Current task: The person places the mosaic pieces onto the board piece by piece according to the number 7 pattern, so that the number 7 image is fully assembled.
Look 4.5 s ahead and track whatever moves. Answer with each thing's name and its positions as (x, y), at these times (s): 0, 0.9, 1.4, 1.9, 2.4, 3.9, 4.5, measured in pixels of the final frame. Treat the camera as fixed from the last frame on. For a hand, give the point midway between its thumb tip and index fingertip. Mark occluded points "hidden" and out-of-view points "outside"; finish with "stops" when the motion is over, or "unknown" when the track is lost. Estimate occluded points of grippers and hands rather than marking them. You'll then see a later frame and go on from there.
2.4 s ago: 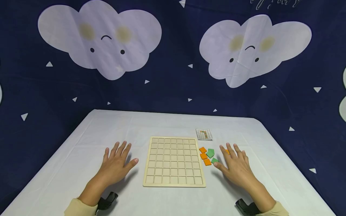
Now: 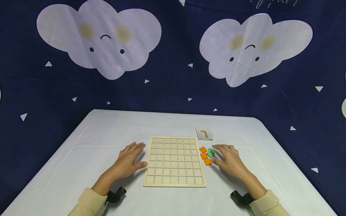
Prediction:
orange square mosaic tile: (208, 162) (208, 162) (208, 162) (207, 162) (207, 163) (207, 161) (201, 157)
right hand: (213, 154) (211, 161) (210, 162) (210, 163) (210, 164) (210, 162) (204, 158)

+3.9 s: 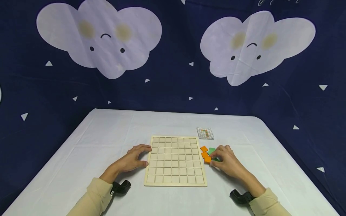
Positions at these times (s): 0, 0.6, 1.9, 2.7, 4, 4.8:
orange square mosaic tile: (208, 160) (202, 156) (182, 148) (174, 144) (168, 142) (168, 143)
right hand: (211, 161) (205, 158) (186, 149) (178, 144) (170, 142) (170, 144)

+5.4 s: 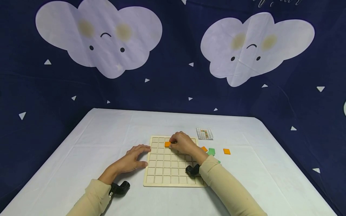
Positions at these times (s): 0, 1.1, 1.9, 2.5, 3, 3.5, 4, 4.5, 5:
right hand: (170, 145) (170, 145) (176, 142) (188, 143) (197, 146) (207, 151) (213, 156) (217, 160) (218, 163)

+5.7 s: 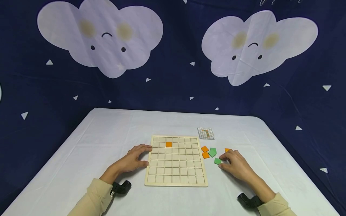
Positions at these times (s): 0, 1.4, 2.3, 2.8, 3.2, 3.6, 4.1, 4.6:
green square mosaic tile: (218, 161) (213, 158) (200, 152) (193, 148) (188, 146) (184, 143) (180, 141) (177, 140)
right hand: (220, 163) (215, 159) (203, 153) (196, 149) (191, 146) (186, 144) (182, 143) (179, 141)

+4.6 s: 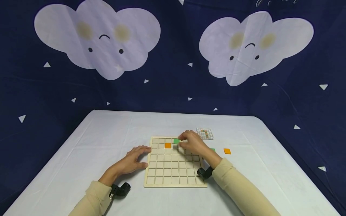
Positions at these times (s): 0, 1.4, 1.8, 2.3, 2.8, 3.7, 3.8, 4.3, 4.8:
right hand: (178, 142) (177, 145) (176, 146) (176, 147) (176, 147) (179, 141) (180, 141) (188, 141) (196, 144)

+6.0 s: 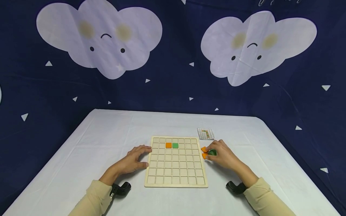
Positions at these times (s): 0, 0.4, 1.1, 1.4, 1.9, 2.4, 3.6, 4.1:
orange square mosaic tile: (205, 156) (206, 156) (207, 158) (207, 158) (207, 158) (206, 157) (197, 150) (192, 147)
right hand: (207, 155) (207, 157) (208, 159) (209, 159) (210, 160) (209, 158) (199, 150) (195, 147)

